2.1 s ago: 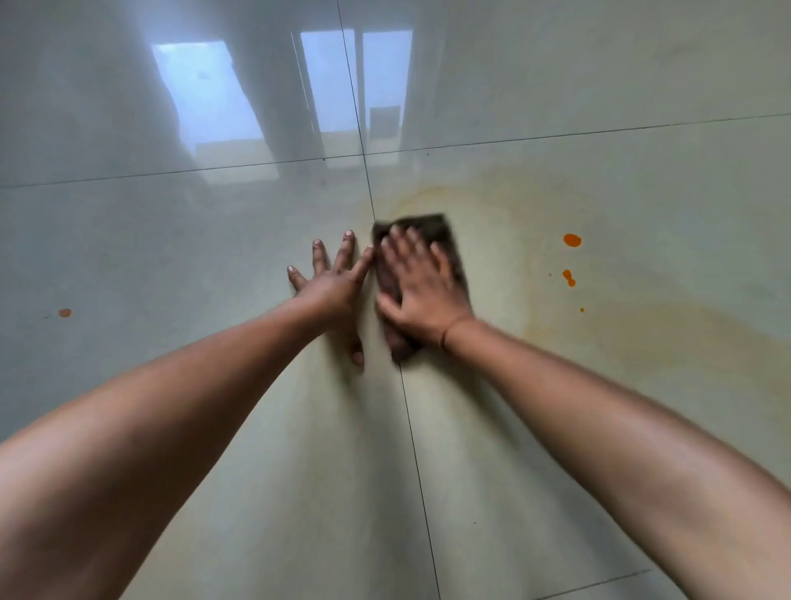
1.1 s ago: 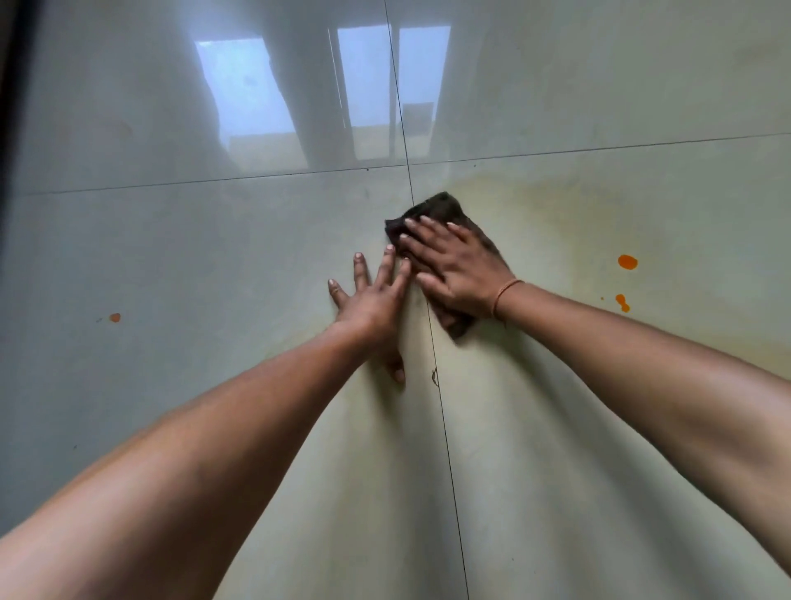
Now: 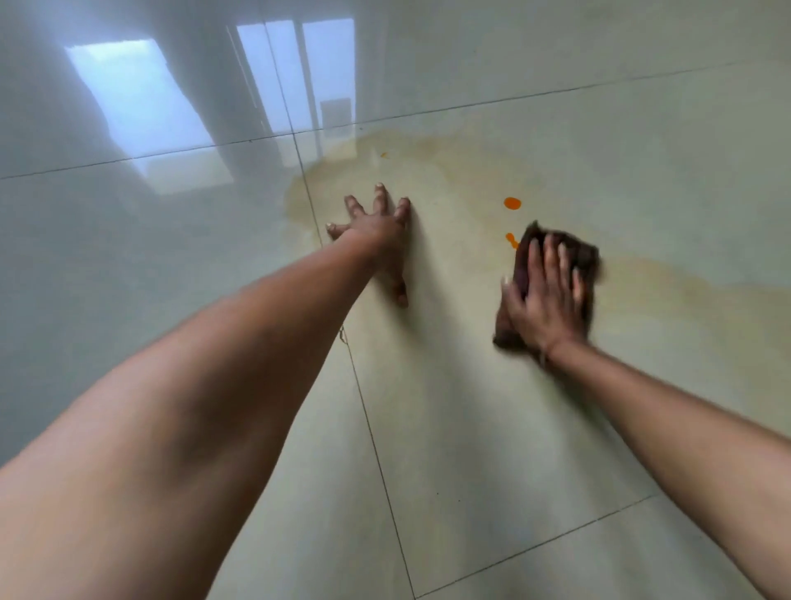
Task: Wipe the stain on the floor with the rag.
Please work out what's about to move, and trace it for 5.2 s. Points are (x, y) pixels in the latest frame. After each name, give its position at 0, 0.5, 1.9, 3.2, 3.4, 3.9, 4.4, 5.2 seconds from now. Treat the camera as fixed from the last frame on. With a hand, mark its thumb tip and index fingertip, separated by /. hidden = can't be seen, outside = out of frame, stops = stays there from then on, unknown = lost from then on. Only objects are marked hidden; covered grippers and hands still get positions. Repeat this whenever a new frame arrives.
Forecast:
dark brown striped rag: (548, 287) (484, 222) (429, 245) (36, 284) (40, 385) (121, 392) (30, 330) outside
left hand: (409, 305)/(406, 198) (406, 299)/(406, 193) (272, 324)/(255, 272) (33, 484)/outside (29, 484)/outside (24, 512)/outside (7, 525)/outside (8, 518)/outside
right hand: (506, 278)/(537, 242) (442, 220)/(466, 179) (383, 248)/(409, 206) outside (32, 428)/outside (85, 436)/(59, 379) outside outside

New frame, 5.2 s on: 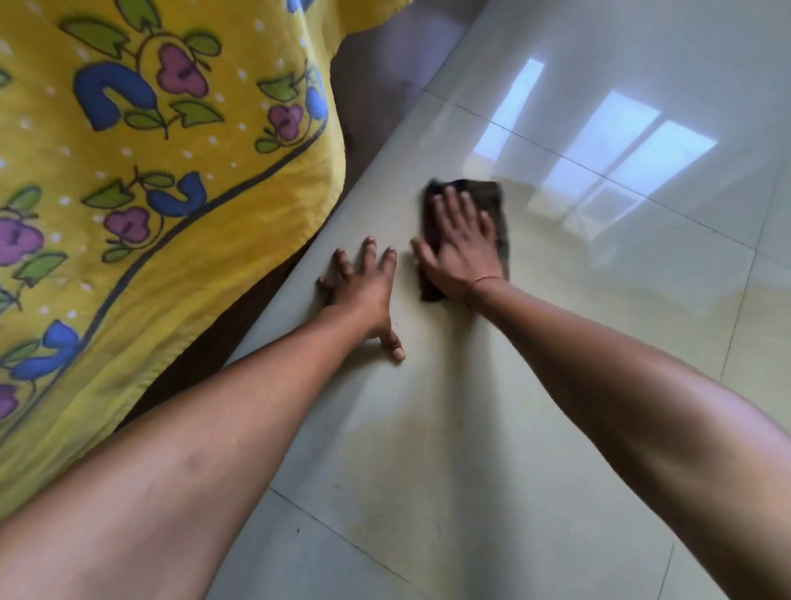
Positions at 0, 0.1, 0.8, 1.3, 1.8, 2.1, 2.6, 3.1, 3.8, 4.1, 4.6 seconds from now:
dark brown striped rag: (462, 238) (457, 295) (411, 367) (603, 462) (775, 433) (771, 368) (721, 383) (646, 415) (623, 467) (461, 431) (489, 487)
left hand: (401, 359)/(389, 248) (400, 361)/(387, 248) (356, 426)/(329, 331) (482, 396)/(487, 315) (631, 427)/(652, 317) (632, 428)/(651, 316) (637, 429)/(651, 316) (584, 371)/(583, 307) (472, 327)/(479, 301) (404, 338)/(411, 311) (438, 342)/(451, 316)
right hand: (418, 237)/(443, 196) (419, 313)/(420, 263) (377, 393)/(360, 340) (566, 481)/(553, 416) (727, 400)/(777, 379) (737, 340)/(752, 311) (670, 373)/(688, 328) (600, 409)/(616, 357) (573, 477)/(575, 411) (413, 458)/(418, 389) (452, 520)/(442, 449)

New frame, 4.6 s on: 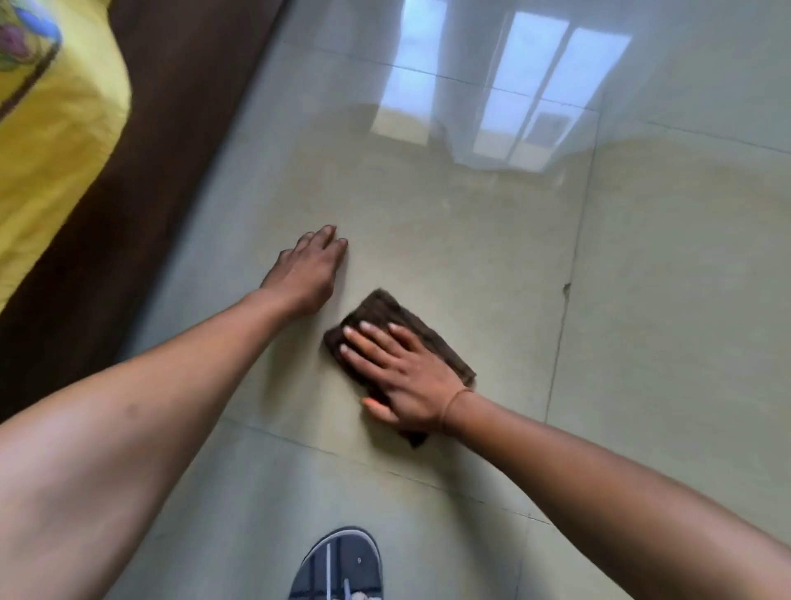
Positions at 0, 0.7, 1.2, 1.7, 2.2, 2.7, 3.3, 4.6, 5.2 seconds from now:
dark brown striped rag: (398, 364) outside outside outside outside outside outside outside outside
left hand: (331, 256)/(342, 234) (691, 370)/(717, 352) (787, 380)/outside outside/(785, 331) outside outside outside outside outside
right hand: (369, 396)/(351, 343) (743, 427)/(784, 404) (746, 440)/(779, 406) outside outside outside outside outside outside

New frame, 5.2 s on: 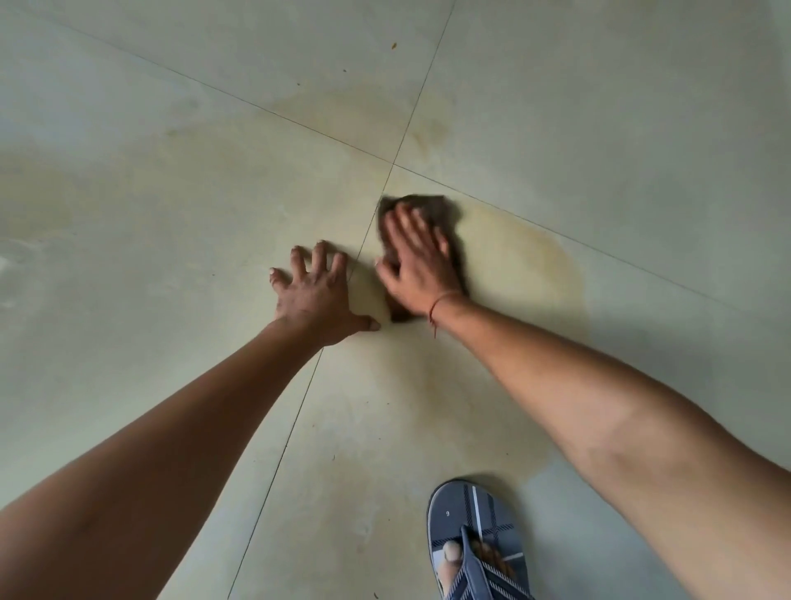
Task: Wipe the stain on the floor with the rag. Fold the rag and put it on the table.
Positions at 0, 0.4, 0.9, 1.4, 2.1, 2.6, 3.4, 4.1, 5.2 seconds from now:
dark brown striped rag: (419, 256) (388, 235) (377, 331) (373, 572) hidden hidden hidden hidden hidden
left hand: (380, 325)/(340, 260) (327, 323)/(281, 234) (298, 333)/(276, 239) (275, 450)/(290, 406) unknown
right hand: (382, 262)/(394, 218) (349, 236)/(360, 195) (352, 362)/(328, 314) (350, 540)/(319, 533) unknown

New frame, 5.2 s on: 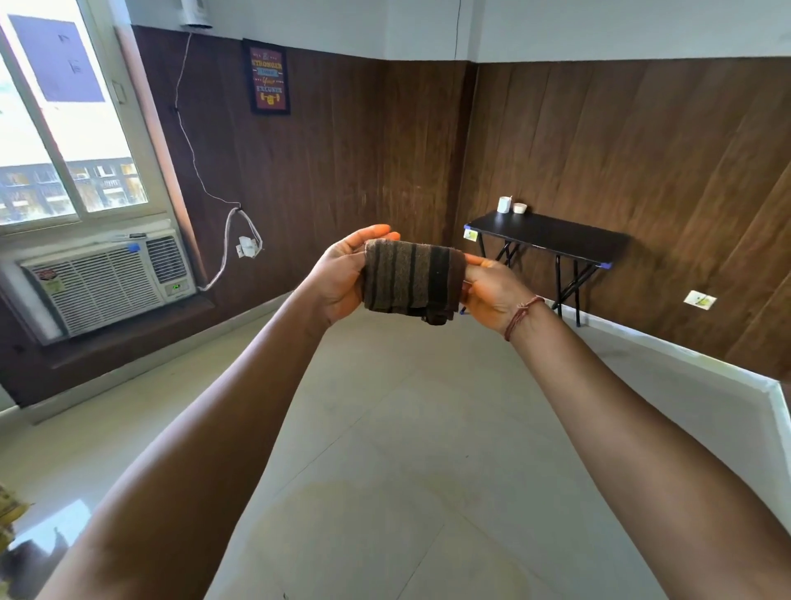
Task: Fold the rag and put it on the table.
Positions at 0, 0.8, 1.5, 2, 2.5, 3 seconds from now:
dark brown striped rag: (414, 281) (503, 307) (573, 246) (575, 218) (576, 234) (572, 246)
left hand: (383, 251)/(392, 233) (493, 295)/(486, 288) (562, 239)/(559, 232) (565, 220)/(565, 214) (567, 231)/(568, 229) (565, 244)/(566, 241)
right hand: (445, 265)/(435, 259) (522, 306)/(514, 303) (587, 242)/(593, 240) (582, 218)/(586, 213) (580, 236)/(582, 236) (577, 253)/(579, 249)

